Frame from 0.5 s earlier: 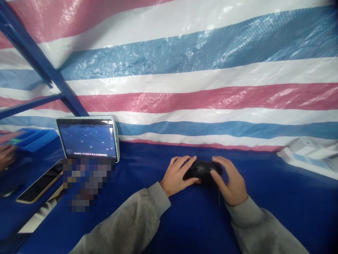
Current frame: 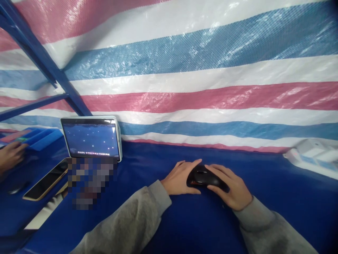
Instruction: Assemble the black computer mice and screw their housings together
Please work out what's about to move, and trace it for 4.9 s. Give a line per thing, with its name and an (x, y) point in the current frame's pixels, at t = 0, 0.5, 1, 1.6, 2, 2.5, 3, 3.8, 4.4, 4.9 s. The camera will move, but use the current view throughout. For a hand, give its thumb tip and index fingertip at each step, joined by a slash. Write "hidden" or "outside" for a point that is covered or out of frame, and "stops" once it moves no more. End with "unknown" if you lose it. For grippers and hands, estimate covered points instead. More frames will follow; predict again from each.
black mouse top shell: (207, 177) (204, 178) (203, 179) (201, 179) (203, 171) (200, 170) (202, 171) hidden hidden hidden
black mouse base with circuit board: (202, 186) (201, 185) (200, 186) (199, 186) (202, 178) stops
clear-handled screwdriver with red collar: (223, 205) (221, 186) (220, 169) (221, 172) (222, 173) (223, 175) (224, 176) (220, 170) (219, 171) (219, 173)
left hand: (202, 197)/(202, 160) (199, 190)/(200, 159) (199, 190)/(201, 160) (198, 189)/(201, 161) (199, 179)/(196, 159) (203, 185)/(204, 170) (202, 183)/(206, 170) (201, 180)/(200, 177) (203, 181)/(197, 178) (203, 181)/(196, 179)
right hand: (210, 185)/(206, 168) (205, 185)/(201, 170) (204, 185)/(199, 169) (202, 186)/(197, 170) (210, 179)/(204, 165) (214, 172)/(210, 163) (222, 168)/(223, 160) (223, 169)/(238, 163) (223, 170)/(238, 165) (220, 175)/(234, 168)

